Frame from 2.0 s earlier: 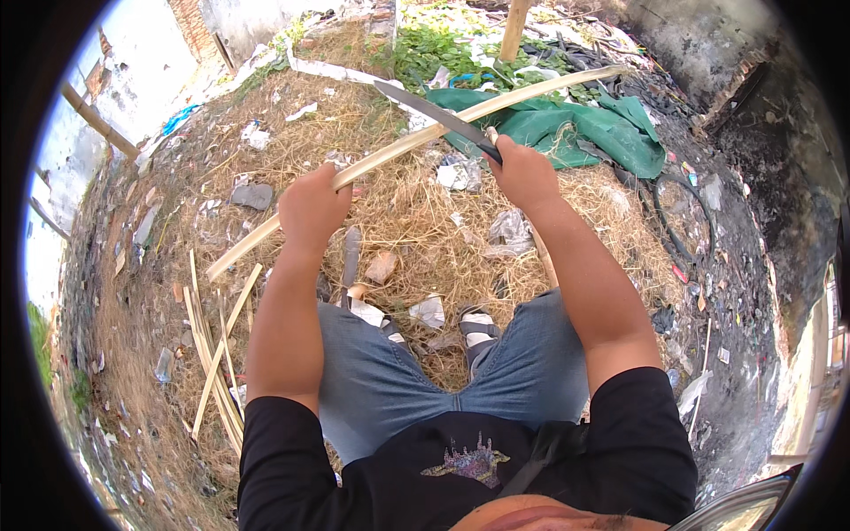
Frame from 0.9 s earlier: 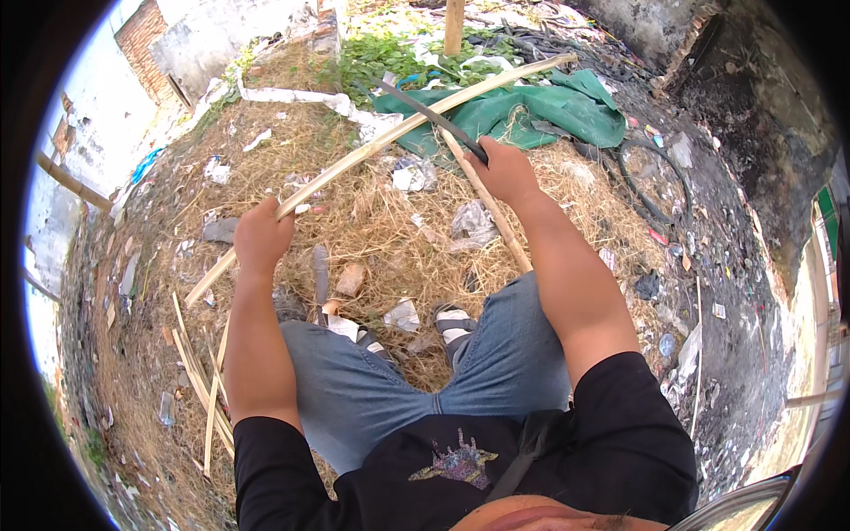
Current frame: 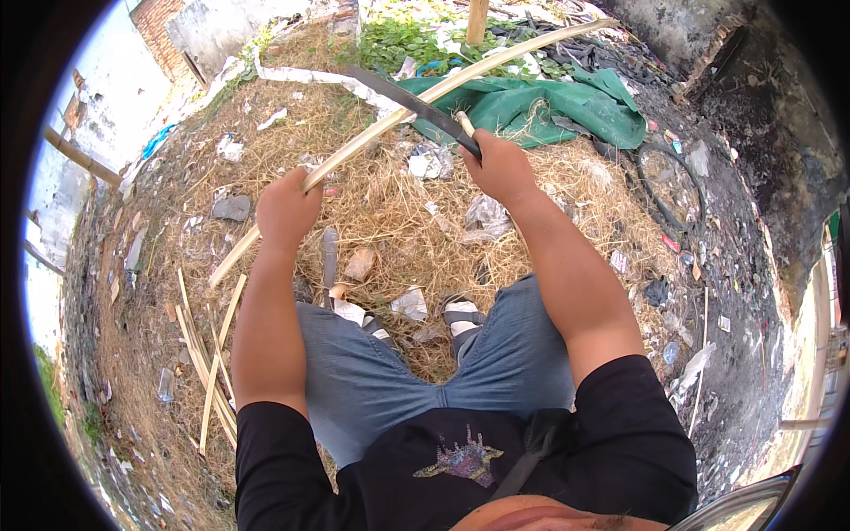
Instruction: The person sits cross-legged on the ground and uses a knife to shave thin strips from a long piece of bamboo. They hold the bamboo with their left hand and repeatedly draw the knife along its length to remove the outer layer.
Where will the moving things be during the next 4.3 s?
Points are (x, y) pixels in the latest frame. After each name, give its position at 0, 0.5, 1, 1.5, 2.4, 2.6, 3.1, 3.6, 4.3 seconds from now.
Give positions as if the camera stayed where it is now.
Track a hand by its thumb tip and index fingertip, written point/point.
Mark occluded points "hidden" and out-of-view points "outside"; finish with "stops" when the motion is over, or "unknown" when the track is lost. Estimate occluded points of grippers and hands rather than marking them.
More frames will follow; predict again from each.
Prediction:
long pale bamboo strip: (396, 117) (385, 143) (390, 131) (382, 141) (379, 136) (378, 131) (384, 135) (391, 136) (393, 152)
large knife with black handle: (422, 108) (428, 114) (427, 114) (501, 97) (452, 117) (410, 121) (416, 118) (439, 115) (407, 133)
right hand: (466, 151)/(479, 151) (468, 155)/(479, 152) (476, 153)/(485, 150) (508, 138)/(515, 140) (490, 153)/(498, 149) (461, 158)/(473, 155) (471, 151)/(481, 149) (484, 150)/(495, 148) (457, 165)/(469, 160)

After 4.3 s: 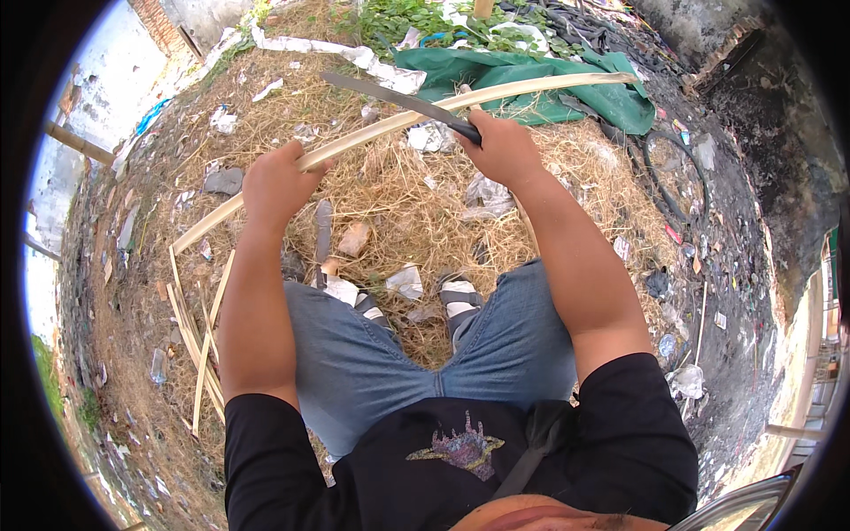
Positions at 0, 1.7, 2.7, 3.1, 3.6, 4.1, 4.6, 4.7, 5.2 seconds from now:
long pale bamboo strip: (393, 122) (382, 90) (383, 100) (383, 97) (386, 99) (392, 101) (383, 102) (387, 96) (385, 120)
large knife with black handle: (409, 102) (401, 68) (417, 77) (403, 82) (482, 56) (426, 79) (406, 89) (437, 72) (499, 70)
left hand: (324, 161)/(297, 170) (317, 143)/(284, 158) (299, 158)/(288, 159) (303, 158)/(293, 160) (299, 164)/(291, 163) (307, 162)/(298, 161) (304, 165)/(295, 168) (307, 163)/(296, 168) (304, 173)/(296, 172)
right hand: (462, 138)/(475, 133) (455, 119)/(483, 115) (464, 119)/(486, 123) (451, 123)/(476, 124) (485, 106)/(505, 118) (458, 125)/(481, 127) (456, 126)/(479, 128) (467, 120)/(488, 125) (509, 109)/(521, 124)

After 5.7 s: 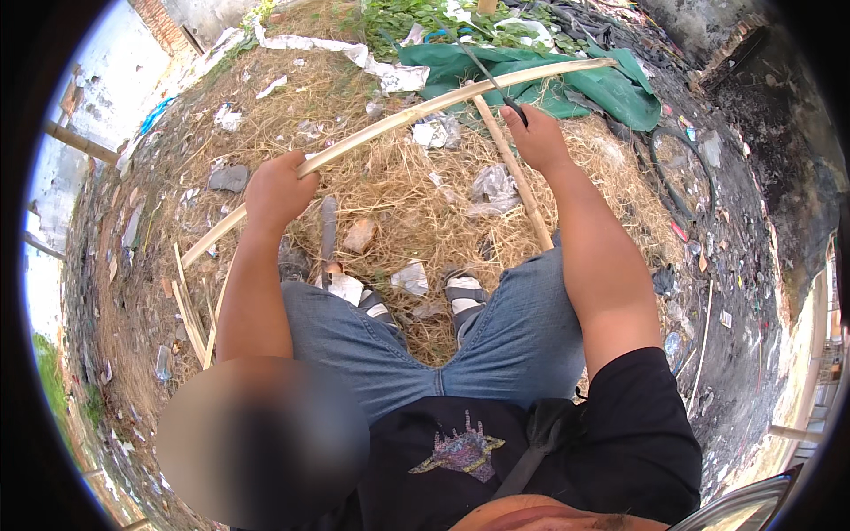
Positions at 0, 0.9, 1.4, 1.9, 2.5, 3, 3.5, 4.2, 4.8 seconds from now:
long pale bamboo strip: (392, 122) (385, 97) (389, 104) (391, 111) (382, 99) (381, 98) (387, 94) (392, 101) (390, 101)
large knife with black handle: (495, 82) (434, 73) (470, 69) (455, 64) (494, 55) (482, 64) (458, 62) (444, 73) (432, 76)
left hand: (308, 173)/(302, 170) (307, 160)/(299, 158) (309, 164)/(299, 167) (305, 170)/(299, 168) (298, 163)/(290, 164) (293, 160)/(282, 162) (293, 165)/(283, 168) (310, 162)/(301, 164) (305, 164)/(297, 165)
right hand: (499, 110)/(512, 121) (467, 122)/(489, 127) (487, 109)/(505, 122) (484, 114)/(502, 122) (500, 106)/(520, 119) (498, 109)/(516, 118) (478, 117)/(498, 123) (470, 120)/(490, 121) (462, 121)/(484, 125)

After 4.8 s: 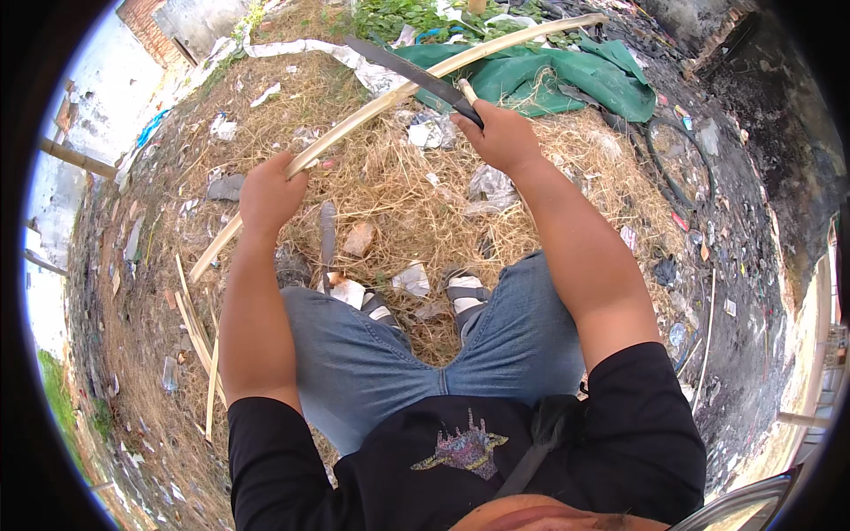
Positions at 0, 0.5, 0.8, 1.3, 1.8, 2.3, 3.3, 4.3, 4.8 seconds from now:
long pale bamboo strip: (380, 105) (383, 123) (383, 106) (384, 108) (384, 111) (381, 106) stops
large knife with black handle: (421, 77) (486, 60) (436, 80) (482, 61) (433, 81) (425, 76) (400, 81) (470, 46) (459, 66)
right hand: (453, 121)/(475, 123) (497, 105)/(513, 119) (468, 119)/(489, 119) (489, 105)/(507, 118) (463, 118)/(483, 123) (454, 123)/(476, 127) (441, 123)/(466, 121) (467, 101)/(491, 110) (480, 109)/(504, 117)

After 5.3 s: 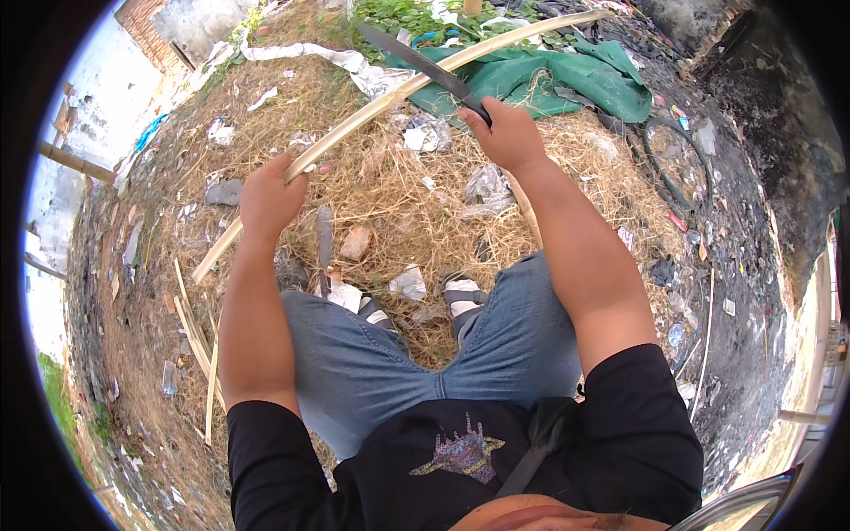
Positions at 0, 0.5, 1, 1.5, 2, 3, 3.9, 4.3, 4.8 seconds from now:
long pale bamboo strip: (379, 105) (377, 119) (375, 108) (373, 104) (373, 105) (369, 103) (366, 101) (371, 106) (335, 111)
large knife with black handle: (430, 69) (425, 77) (426, 76) (418, 74) (481, 57) (474, 61) (491, 63) (410, 87) (380, 97)
left hand: (298, 174)/(288, 177) (295, 183)/(291, 178) (292, 179)/(285, 181) (289, 175)/(279, 179) (287, 172)/(276, 175) (282, 174)/(272, 178) (279, 174)/(270, 176) (278, 174)/(270, 175) (227, 211)/(218, 218)
right hand: (459, 114)/(483, 121) (459, 120)/(484, 126) (471, 110)/(493, 117) (469, 109)/(491, 116) (491, 107)/(509, 117) (491, 102)/(508, 118) (489, 105)/(502, 112) (471, 112)/(487, 118) (451, 125)/(471, 120)

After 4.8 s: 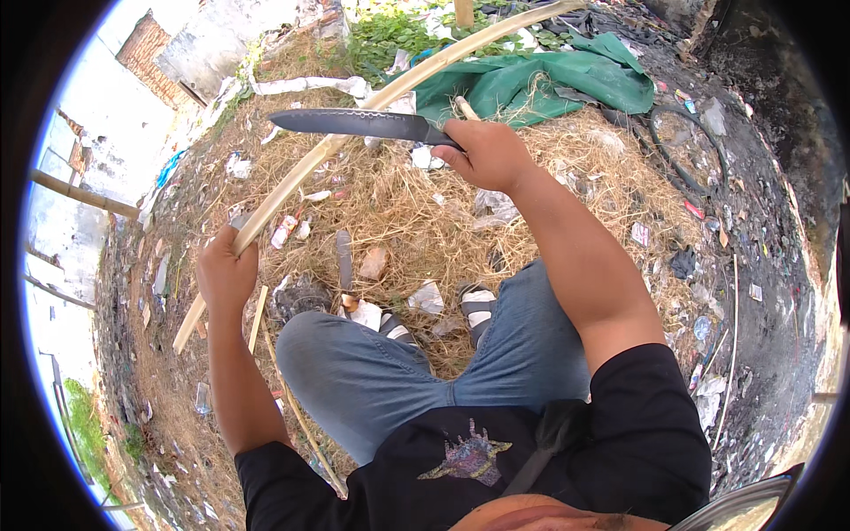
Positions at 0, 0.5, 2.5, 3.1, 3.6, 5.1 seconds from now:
long pale bamboo strip: (335, 141) (331, 185) stops
large knife with black handle: (372, 125) (360, 148) (375, 126) (475, 67) (385, 121) (368, 131)
left hand: (245, 240)/(237, 247) (248, 312)/(243, 318) (249, 343)/(246, 352) (250, 351)/(248, 361) (246, 342)/(245, 349) (255, 340)/(253, 348)
right hand: (442, 143)/(463, 135) (430, 149)/(452, 145) (428, 157)/(449, 149) (488, 105)/(500, 121) (435, 152)/(458, 148) (423, 162)/(445, 154)

